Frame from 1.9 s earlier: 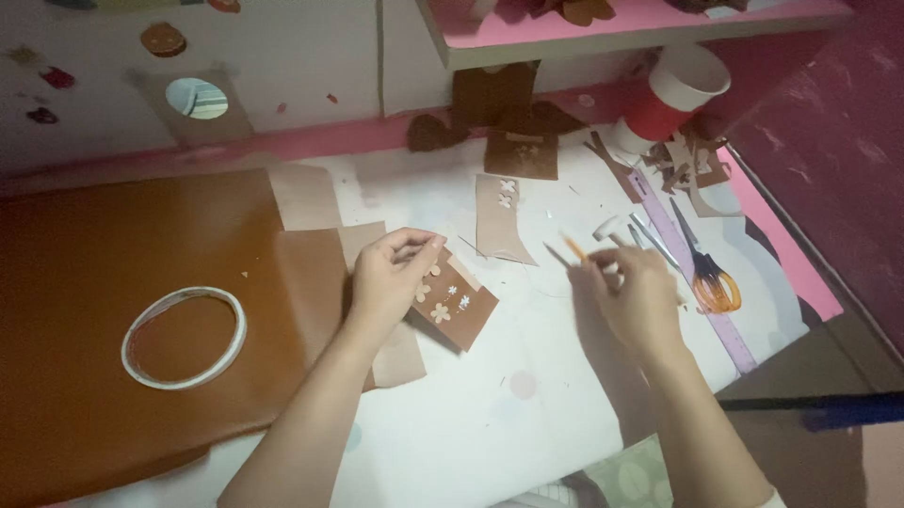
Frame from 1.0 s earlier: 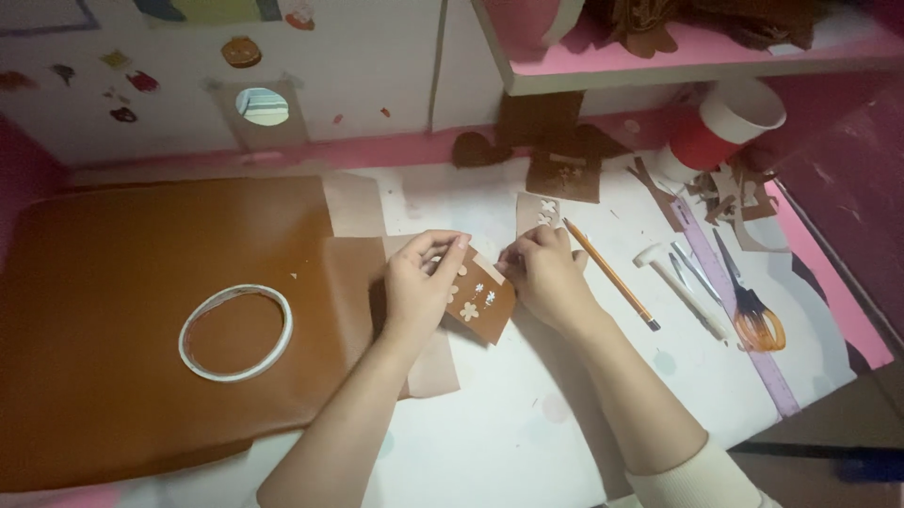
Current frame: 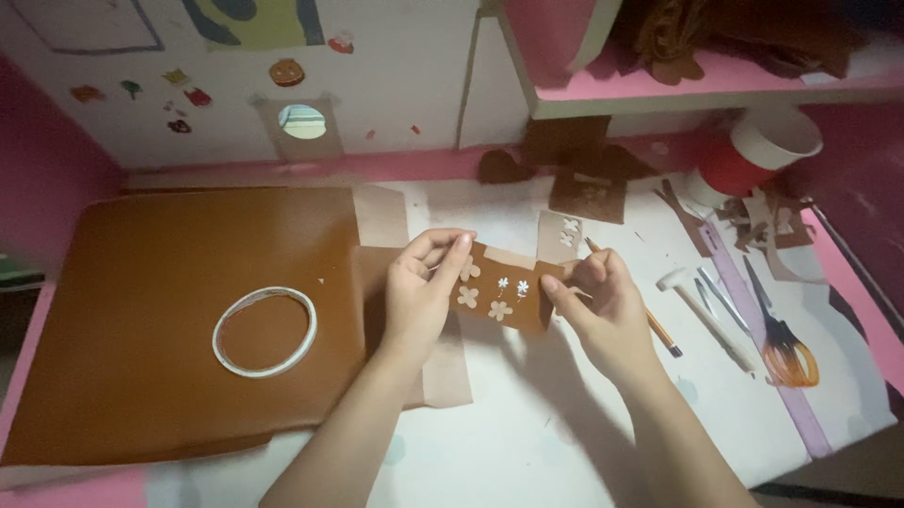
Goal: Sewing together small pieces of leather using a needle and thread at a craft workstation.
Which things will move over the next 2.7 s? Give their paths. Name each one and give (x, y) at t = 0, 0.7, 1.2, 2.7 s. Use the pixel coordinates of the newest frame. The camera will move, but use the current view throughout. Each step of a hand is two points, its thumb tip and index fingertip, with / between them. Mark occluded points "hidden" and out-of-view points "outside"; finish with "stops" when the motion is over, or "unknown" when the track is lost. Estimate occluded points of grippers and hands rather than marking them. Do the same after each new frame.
brown leather piece with flower decorations: (501, 288) (467, 302) (470, 296) (485, 276)
needle with pale thread: (568, 268) (541, 264) (523, 261) (492, 266)
left hand: (466, 244)/(468, 237) (468, 288)/(472, 277) (467, 282)/(466, 273) (481, 266)/(479, 265)
right hand: (545, 282)/(586, 284) (543, 246)/(543, 267) (529, 243)/(528, 239) (495, 267)/(495, 274)

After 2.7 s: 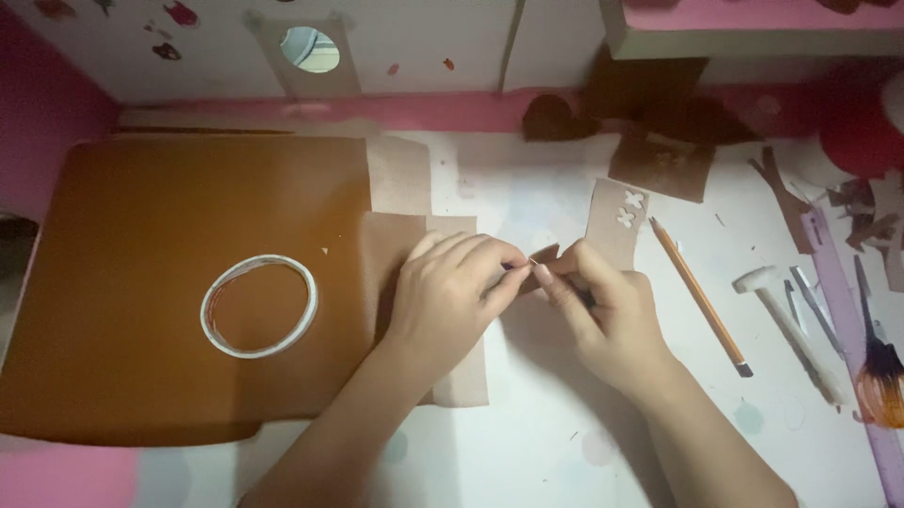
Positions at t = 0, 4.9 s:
brown leather piece with flower decorations: (525, 282) (734, 392)
needle with pale thread: (535, 264) (740, 328)
left hand: (521, 268)/(519, 269) (723, 382)/(745, 356)
right hand: (539, 272)/(538, 279) (829, 328)/(786, 297)

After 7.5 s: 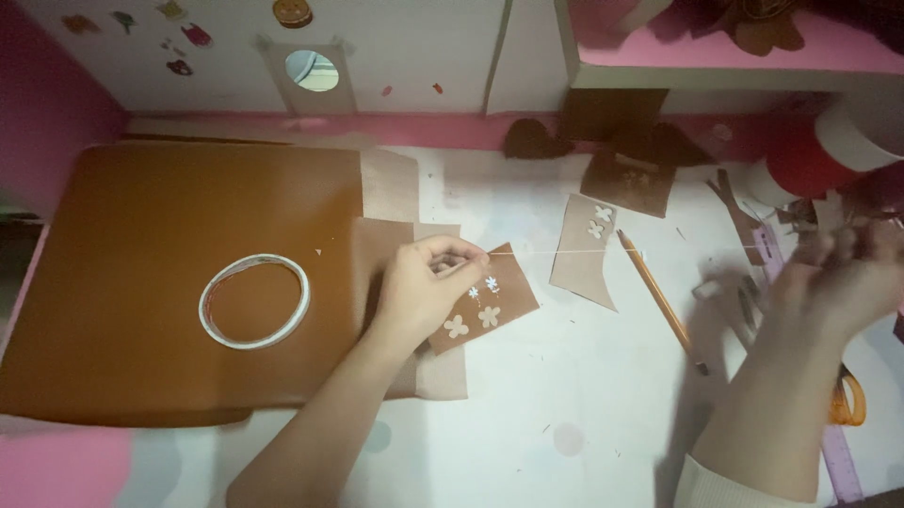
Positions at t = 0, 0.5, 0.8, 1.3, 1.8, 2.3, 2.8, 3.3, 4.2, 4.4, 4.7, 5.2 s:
brown leather piece with flower decorations: (482, 299) (481, 295) (506, 304) (503, 313) (504, 304) (519, 271) (531, 281) (521, 326) (514, 344) (514, 344) (505, 339) (499, 335)
needle with pale thread: (650, 250) (620, 264) (548, 279) (533, 274) (525, 276) (523, 272) (551, 254) (601, 256) (661, 295) stops
left hand: (483, 269)/(479, 265) (485, 263)/(481, 256) (506, 281)/(509, 257) (507, 284)/(514, 267) (504, 284)/(504, 271) (505, 268)/(508, 269) (517, 276)/(522, 277) (537, 312)/(542, 296) (528, 323)/(534, 311) (528, 323)/(534, 314) (520, 316)/(524, 305) (514, 313)/(517, 304)
right hand: (883, 229)/(881, 226) outside/(888, 299) (627, 249)/(633, 231) (540, 300)/(544, 289) (536, 298)/(539, 294) (530, 287)/(530, 285) (559, 263)/(554, 253) (674, 205)/(665, 222) outside outside outside outside

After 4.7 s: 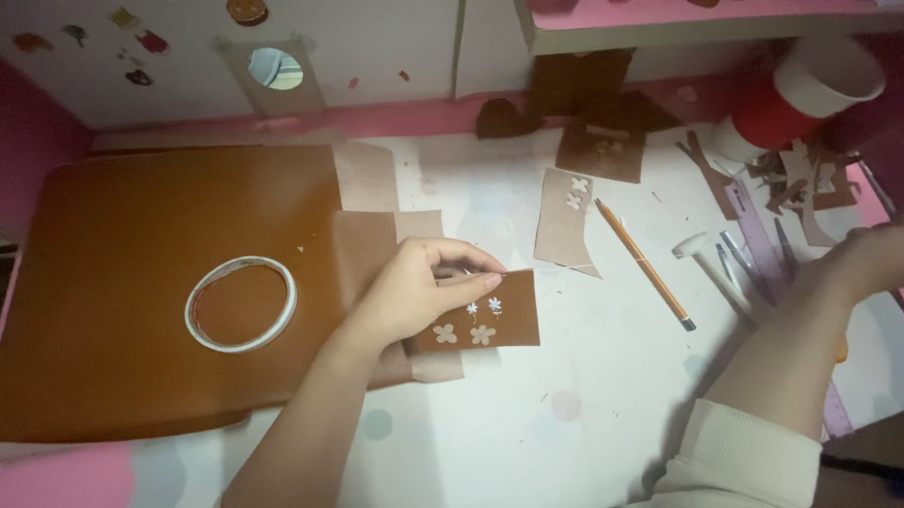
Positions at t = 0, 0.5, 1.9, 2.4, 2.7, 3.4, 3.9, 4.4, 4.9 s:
brown leather piece with flower decorations: (482, 312) (476, 309) (483, 292) (508, 257) (504, 249) (489, 262) (497, 270) (493, 269) (536, 298)
needle with pale thread: (640, 258) (643, 261) (504, 259) (509, 256) (508, 247) (526, 282) (539, 306) (537, 299) (537, 296)
left hand: (493, 288)/(497, 277) (488, 286)/(491, 278) (480, 275)/(481, 264) (491, 261)/(497, 265) (491, 258)/(493, 256) (504, 287)/(516, 282) (504, 285)/(524, 293) (510, 288)/(523, 285) (519, 294)/(522, 291)
right hand: outside/(885, 226) outside/(870, 194) (515, 267)/(514, 267) (514, 264)/(510, 260) (517, 263)/(510, 251) (573, 265)/(565, 271) (564, 278)/(559, 295) (558, 275)/(556, 287) (560, 276)/(556, 278)

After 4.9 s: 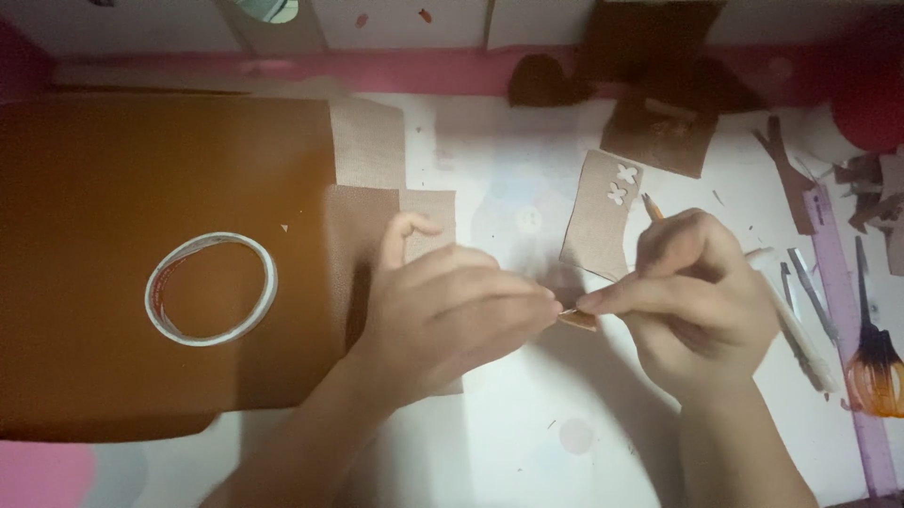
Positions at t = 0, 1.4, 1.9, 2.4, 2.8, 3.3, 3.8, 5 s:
brown leather piece with flower decorations: (569, 319) (515, 336) (502, 321) (504, 302) (512, 317) (498, 317) (444, 274) (490, 306)
needle with pale thread: (568, 312) (572, 275) (568, 246) (583, 242) (544, 259) (598, 232) (620, 218) (532, 252)
left hand: (550, 316)/(554, 314) (520, 298)/(522, 281) (505, 279)/(508, 269) (501, 254)/(503, 247) (522, 268)/(523, 259) (507, 277)/(506, 268) (445, 238)/(444, 229) (503, 261)/(506, 244)
right hand: (599, 288)/(597, 295) (562, 280)/(564, 251) (575, 256)/(576, 235) (600, 272)/(600, 238) (545, 272)/(548, 251) (694, 230)/(740, 182) outside (542, 279)/(539, 268)

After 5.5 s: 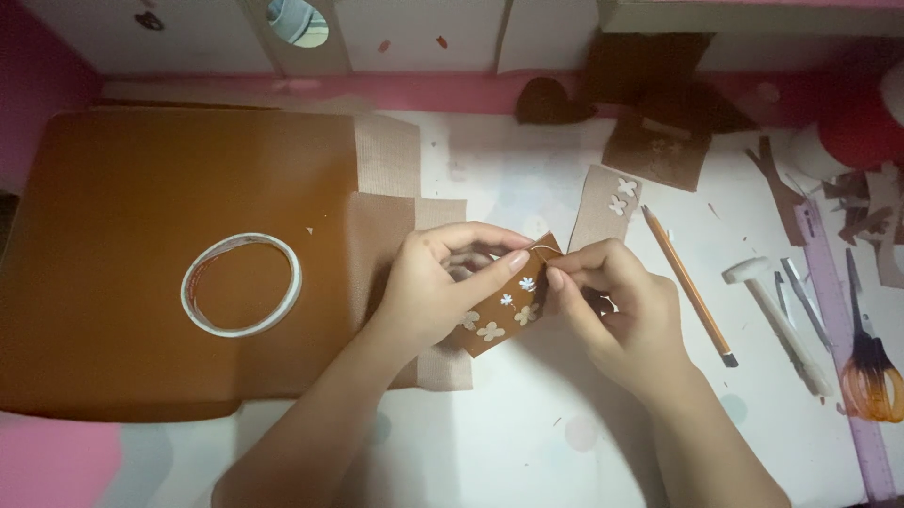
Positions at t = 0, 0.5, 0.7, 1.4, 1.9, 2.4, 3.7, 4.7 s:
brown leather piece with flower decorations: (507, 299) (515, 293) (527, 276) (511, 272) (527, 335) (529, 340) (555, 426) (510, 339)
needle with pale thread: (545, 250) (541, 256) (543, 261) (541, 247) (576, 281) (571, 307) (752, 286) (590, 288)
left hand: (520, 260)/(523, 247) (517, 269)/(521, 263) (519, 265)/(525, 266) (527, 267)/(535, 265) (540, 308)/(546, 295) (544, 318)/(553, 304) (576, 392)/(579, 372) (512, 299)/(523, 278)
right hand: (552, 273)/(550, 264) (550, 274)/(547, 267) (549, 273)/(544, 268) (563, 257)/(561, 253) (602, 244)/(590, 248) (571, 276)/(565, 277) outside (606, 292)/(603, 278)

